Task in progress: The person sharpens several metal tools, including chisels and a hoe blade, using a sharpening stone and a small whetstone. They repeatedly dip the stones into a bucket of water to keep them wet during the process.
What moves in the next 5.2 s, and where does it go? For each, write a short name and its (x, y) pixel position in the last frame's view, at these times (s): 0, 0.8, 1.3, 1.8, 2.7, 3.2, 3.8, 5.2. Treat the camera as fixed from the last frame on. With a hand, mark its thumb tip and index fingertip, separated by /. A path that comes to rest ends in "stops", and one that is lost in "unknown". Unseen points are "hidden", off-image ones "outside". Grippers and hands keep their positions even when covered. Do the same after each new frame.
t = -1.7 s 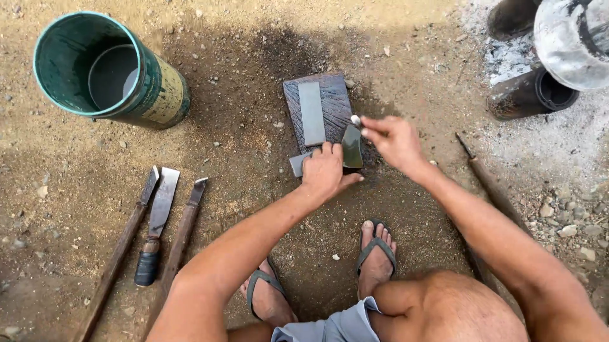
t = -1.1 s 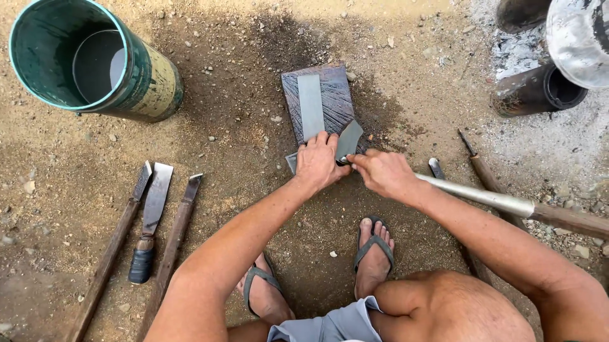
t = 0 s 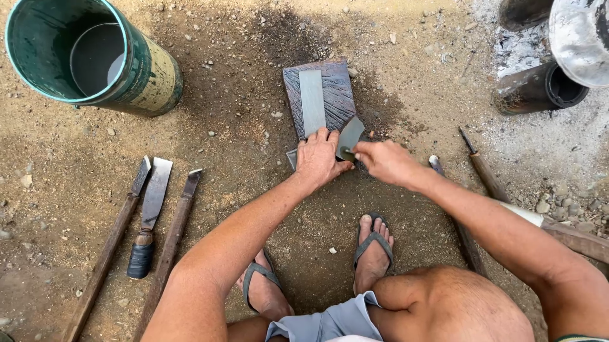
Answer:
long chisel with silver metal sleeve: (523, 217) (506, 203) (396, 85) (301, 96) (236, 200) (213, 236) (200, 273) (200, 273)
narrow chisel with round wooden handle: (487, 179) (487, 179) (487, 179) (487, 179) (487, 179) (588, 201) (435, 189) (223, 260)
left hand: (351, 170)/(334, 134) (350, 172)/(333, 136) (358, 172)/(340, 135) (278, 172)/(266, 151) unknown
right hand: (358, 158)/(355, 154) (365, 152)/(359, 148) (406, 99)/(406, 90) unknown

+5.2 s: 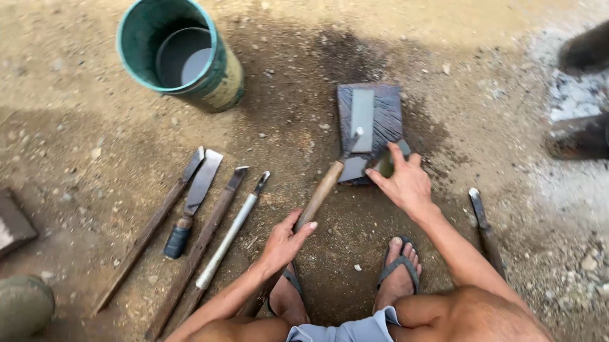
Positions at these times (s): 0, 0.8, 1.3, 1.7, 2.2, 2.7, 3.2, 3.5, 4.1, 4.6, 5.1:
narrow chisel with round wooden handle: (304, 220) (301, 236) (305, 246) (323, 231) (348, 234) (350, 238) (346, 240) (347, 240) (349, 239) stops
dark green wedge-shaped whetstone: (391, 158) (396, 95) (286, 53) (208, 24) (435, 183) (426, 181) (422, 187) (420, 191) (418, 189) (436, 173) (425, 177)
left hand: (311, 224)/(304, 210) (317, 246)/(312, 230) (324, 258)/(320, 245) (332, 243)/(330, 230) (354, 241)/(347, 228) (353, 247)/(343, 231) (351, 248)/(342, 232) (353, 248)/(342, 232) (353, 248)/(343, 230) (353, 245)/(346, 236) (353, 240)/(344, 241)
right hand: (369, 175)/(392, 143) (359, 123)/(346, 90) (217, 93)/(214, 85) (191, 42)/(186, 12) (435, 178)/(439, 170) (428, 179)/(447, 166) (424, 180)/(444, 167) (424, 184)/(445, 170) (425, 183)/(444, 171) (444, 170)/(462, 161) (430, 172)/(448, 161)

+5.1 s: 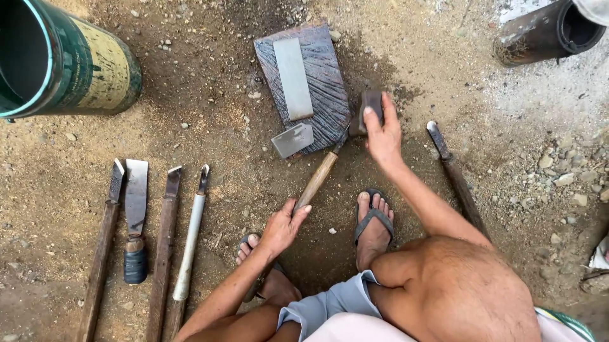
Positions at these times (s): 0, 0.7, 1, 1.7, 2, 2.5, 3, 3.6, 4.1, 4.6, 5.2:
dark green wedge-shaped whetstone: (368, 112) (367, 125) (367, 122) (362, 131) (373, 100) (367, 115) (371, 112) (375, 117) (363, 124) (360, 99) (368, 109)
right hand: (366, 113)/(383, 94) (370, 127)/(386, 107) (367, 124)/(385, 103) (363, 130)/(380, 110) (376, 104)/(391, 85) (368, 118)/(382, 100) (370, 117)/(381, 101) (375, 120)/(391, 101) (364, 125)/(379, 106) (363, 101)/(378, 83) (369, 113)/(382, 96)

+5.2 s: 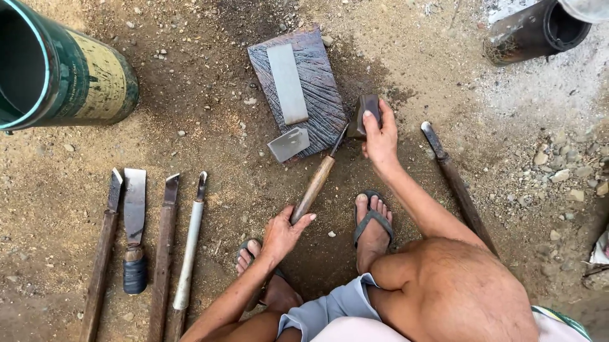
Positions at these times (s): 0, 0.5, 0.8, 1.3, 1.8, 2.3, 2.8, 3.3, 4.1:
narrow chisel with round wooden handle: (298, 213) (300, 211) (292, 208) (286, 206) (368, 147) (361, 59) (481, 168) (515, 189) (496, 187)
dark green wedge-shaped whetstone: (365, 115) (362, 128) (373, 102) (336, 121) (339, 129) (340, 115) (342, 112) (345, 117) (344, 117)
left hand: (313, 217)/(300, 219) (314, 216)/(300, 217) (302, 213)/(298, 212) (290, 213)/(292, 218) (351, 222)/(344, 166) (354, 144)/(319, 112) (350, 147)/(325, 100) (345, 147)/(329, 106) (343, 149)/(326, 106)
right hand: (366, 118)/(379, 103) (361, 131)/(375, 113) (372, 112)/(388, 88) (322, 156)/(329, 132) (402, 38)/outside (376, 83)/(367, 68) (364, 125)/(358, 112) (366, 124)/(357, 111) (355, 132)/(348, 123)

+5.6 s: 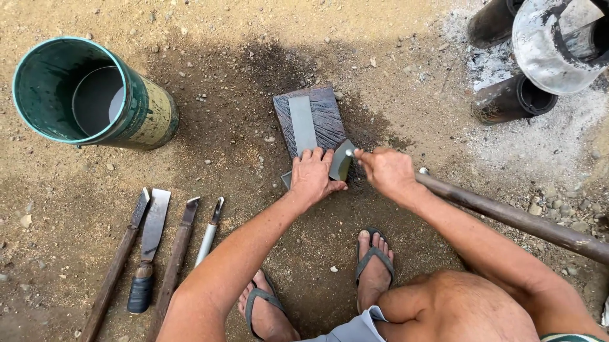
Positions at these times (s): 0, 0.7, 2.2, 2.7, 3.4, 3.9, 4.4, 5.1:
narrow chisel with round wooden handle: (490, 207) (485, 210) (500, 224) (488, 213) (500, 219) (480, 201) (415, 237) (409, 244)
left hand: (345, 191)/(329, 149) (346, 190)/(329, 150) (344, 189)/(328, 149) (345, 190)/(329, 150) (343, 189)/(328, 149) (343, 190)/(326, 150) (346, 184)/(340, 162) (351, 188)/(348, 183)
right hand: (359, 166)/(356, 159) (358, 169)/(353, 161) (356, 170)/(352, 163) (356, 167)/(353, 162) (355, 168)/(353, 165) (351, 165)/(351, 160) (370, 178)/(357, 176) (371, 192)/(357, 190)

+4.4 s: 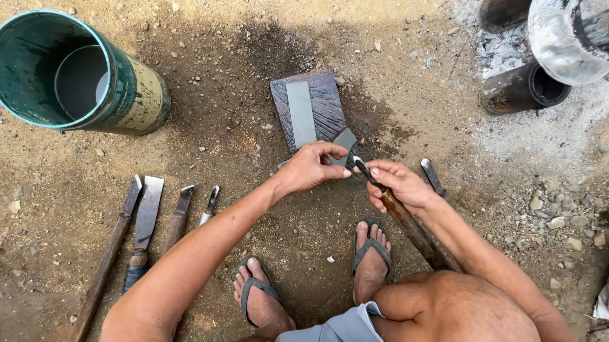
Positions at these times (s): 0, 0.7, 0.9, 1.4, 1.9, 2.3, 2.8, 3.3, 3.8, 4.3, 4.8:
narrow chisel with round wooden handle: (417, 234) (412, 242) (411, 242) (408, 243) (408, 179) (353, 147) (270, 240) (274, 251) (274, 251) (272, 254) (199, 271)
left hand: (348, 178)/(342, 155) (354, 183)/(350, 177) (352, 182)/(350, 176) (351, 181)/(352, 171) (375, 171)/(363, 152) (337, 186)/(322, 161) (278, 256)/(269, 229) (272, 257)/(281, 250) (272, 257)/(280, 253) (272, 256)/(282, 249) (212, 280)/(198, 257)
right hand: (373, 172)/(359, 170) (374, 187)/(360, 184) (373, 186)/(358, 184) (369, 186)/(355, 184) (424, 73)/(404, 75) (454, 72)/(426, 87) (375, 134)/(374, 124) (354, 143)/(364, 119) (348, 145)/(359, 122) (348, 145)/(351, 126) (343, 150)/(348, 134)

